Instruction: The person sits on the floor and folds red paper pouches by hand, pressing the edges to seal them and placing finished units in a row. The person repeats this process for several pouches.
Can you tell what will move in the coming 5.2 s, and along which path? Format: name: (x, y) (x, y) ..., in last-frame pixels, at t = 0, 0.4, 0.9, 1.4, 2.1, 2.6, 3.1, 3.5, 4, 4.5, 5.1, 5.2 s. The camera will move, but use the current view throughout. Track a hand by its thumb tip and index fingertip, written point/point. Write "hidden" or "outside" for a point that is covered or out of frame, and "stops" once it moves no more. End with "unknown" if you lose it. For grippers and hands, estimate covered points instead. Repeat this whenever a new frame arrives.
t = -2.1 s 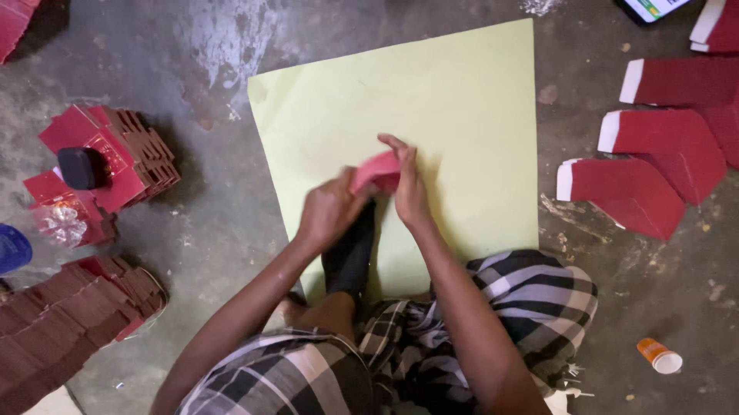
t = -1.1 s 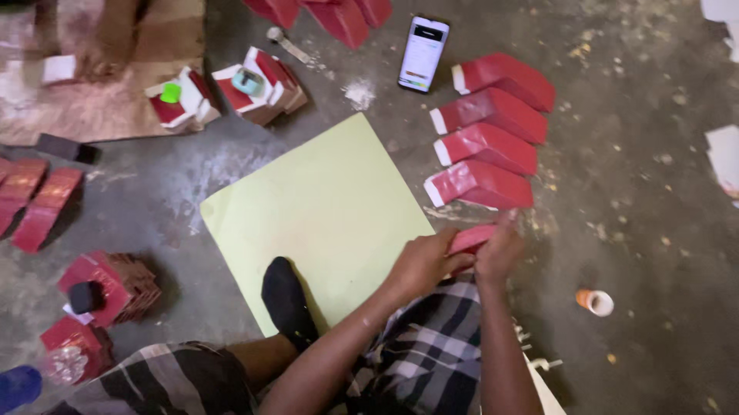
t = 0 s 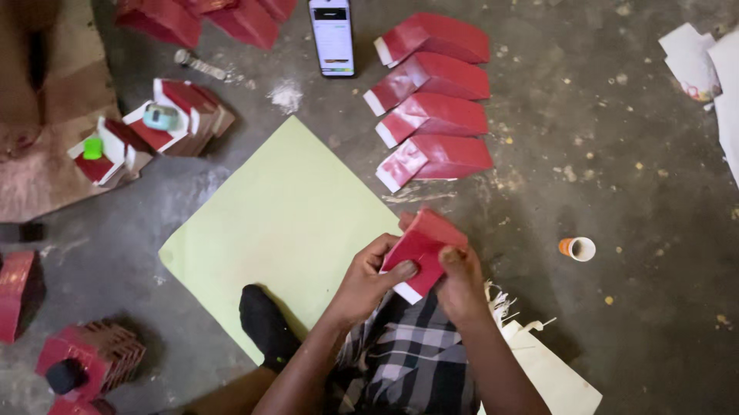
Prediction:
bundle of folded red paper pouches: (423, 254) (439, 253) (451, 251) (455, 243) (446, 236) (438, 229) (442, 231) (446, 236) (444, 194) stops
left hand: (416, 263)/(417, 248) (423, 258)/(433, 243) (435, 256)/(440, 253) (441, 243)/(440, 235) (419, 248)/(430, 230) (419, 249)/(433, 228) (416, 250)/(431, 228) (414, 247)/(430, 228) (359, 274)/(366, 257) outside outside/(225, 400) (217, 388)/(213, 366)
right hand: (446, 247)/(434, 206) (437, 262)/(487, 221) (457, 252)/(478, 230) (457, 251)/(459, 246) (441, 243)/(447, 242) (449, 239)/(462, 235) (457, 244)/(463, 245) (461, 251)/(471, 261) (432, 270)/(432, 266) (387, 358)/(383, 345) (376, 389)/(376, 383) (366, 388)/(368, 384)

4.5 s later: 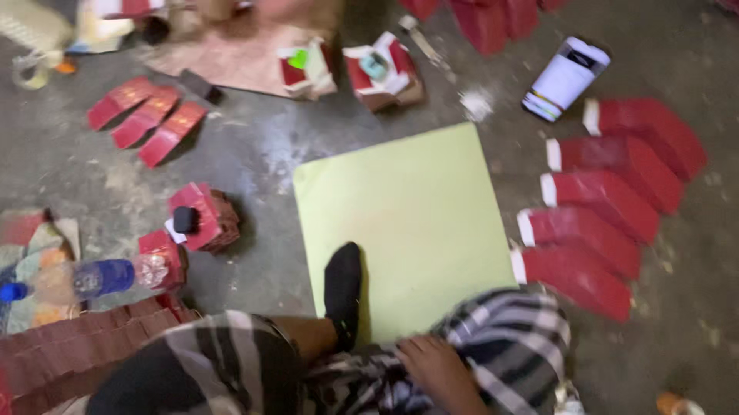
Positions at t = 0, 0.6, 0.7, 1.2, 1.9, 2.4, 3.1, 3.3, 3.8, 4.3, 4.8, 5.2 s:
stack of red and white paper pouches: hidden (271, 159) (271, 159) (271, 159) (277, 156) (281, 170) (341, 231) (343, 232) (347, 236) (343, 231) (333, 220) (330, 212)
left hand: outside/(188, 393) (242, 329)/(250, 305) (252, 292)/(259, 273) (317, 285)/(327, 278) (310, 286)/(319, 280) (306, 276)/(315, 270) (321, 230)/(336, 224) (327, 231)/(340, 226) (332, 231)/(343, 229) (328, 228)/(338, 225) (314, 226)/(316, 212) (311, 225)/(313, 209)
right hand: (404, 364)/(405, 351) (374, 383)/(375, 378) (371, 376)/(371, 374) (266, 150)/(260, 151) (277, 157)/(259, 156) (278, 164)/(271, 160) (344, 232)/(357, 218) (346, 237)/(356, 222) (349, 237)/(356, 228) (346, 234)/(360, 224) (333, 220)/(354, 199) (322, 231)/(329, 201)

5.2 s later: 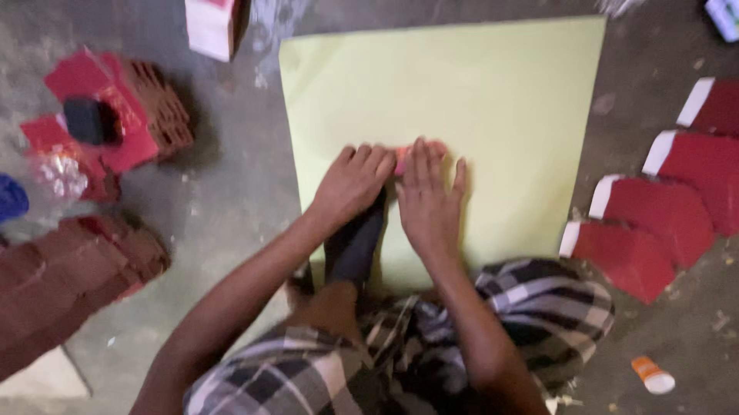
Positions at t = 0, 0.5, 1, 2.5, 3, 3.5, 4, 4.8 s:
stack of red and white paper pouches: (404, 159) (408, 189) (425, 186) (457, 181) (409, 182) (392, 197) stops
left hand: (381, 182)/(386, 158) (400, 192)/(409, 181) (401, 205)/(410, 198) (415, 185)/(419, 170) (385, 179)/(390, 162) (384, 223)/(395, 180) (384, 218)/(393, 180) (388, 223)/(393, 181)
right hand: (395, 192)/(419, 156) (415, 195)/(420, 200) (423, 205)/(426, 202) (441, 197)/(443, 192) (456, 200)/(447, 193) (451, 176)/(447, 173) (441, 171)/(439, 169) (438, 179)/(441, 174)

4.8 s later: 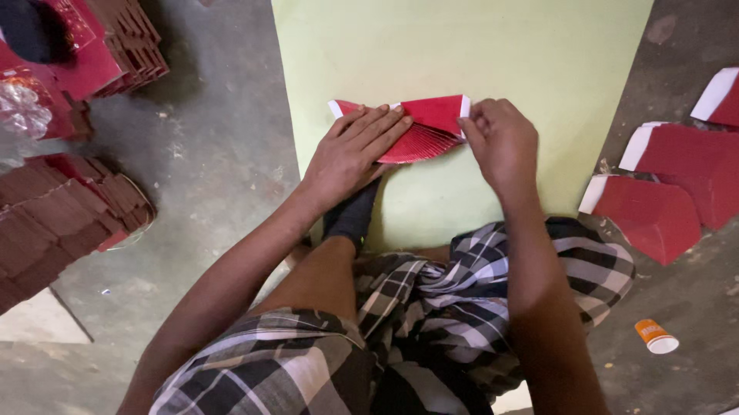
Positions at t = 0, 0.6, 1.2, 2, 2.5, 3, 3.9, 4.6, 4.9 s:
stack of red and white paper pouches: (410, 130) (406, 128) (410, 124) (409, 126) (407, 123) (407, 121) (404, 120) stops
left hand: (401, 166)/(408, 114) (401, 166)/(406, 113) (405, 170)/(406, 116) (404, 171)/(405, 116) (399, 167)/(401, 113) (401, 169)/(400, 114) (399, 169)/(399, 114) (398, 168)/(394, 112) (397, 169)/(390, 110)
right hand: (462, 114)/(465, 109) (456, 110)/(464, 98) (449, 113)/(459, 97) (446, 115)/(455, 98) (447, 110)/(453, 98) (445, 109)/(452, 95) (442, 109)/(447, 94) (430, 108)/(439, 90) (432, 109)/(438, 91)

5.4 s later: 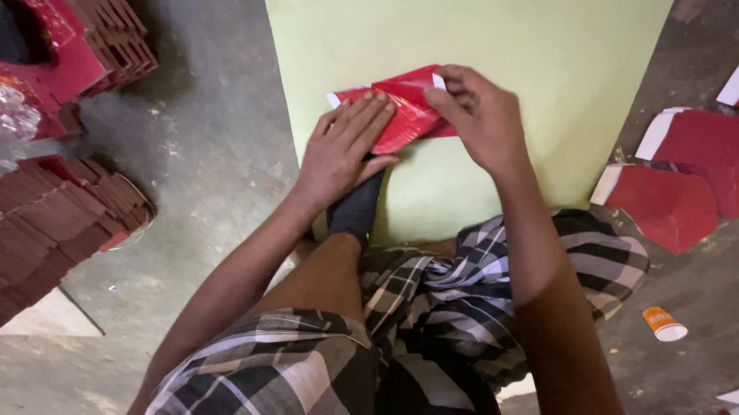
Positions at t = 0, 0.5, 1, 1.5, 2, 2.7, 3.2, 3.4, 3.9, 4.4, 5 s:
left hand: (399, 164)/(391, 103) (399, 165)/(387, 105) (398, 164)/(385, 104) (399, 167)/(384, 104) (399, 164)/(381, 103) (383, 151)/(380, 101) (372, 140)/(384, 111) (369, 140)/(381, 111) (373, 144)/(377, 109) stops
right hand: (428, 99)/(437, 79) (425, 101)/(436, 78) (428, 98)/(438, 82) (421, 98)/(431, 77) (418, 101)/(429, 80) (427, 111)/(441, 75) (422, 100)/(435, 82) (418, 99)/(427, 81) (408, 108)/(412, 88) (418, 102)/(429, 84) (412, 103)/(423, 82)

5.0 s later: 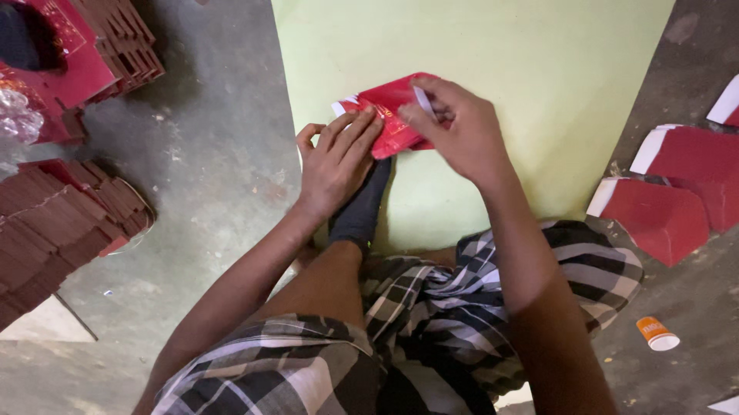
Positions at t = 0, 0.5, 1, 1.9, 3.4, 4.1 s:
stack of red and white paper pouches: (393, 114) (391, 112) (389, 115) (391, 113) (432, 122) (418, 111)
left hand: (368, 145)/(374, 119) (369, 149)/(371, 117) (370, 151)/(372, 119) (367, 146)/(362, 116) (405, 128)/(398, 81) (417, 126)/(403, 75)
right hand: (411, 112)/(422, 91) (406, 111)/(419, 88) (407, 110)/(418, 90) (402, 114)/(412, 92) (431, 129)/(466, 95) (429, 131)/(448, 150)

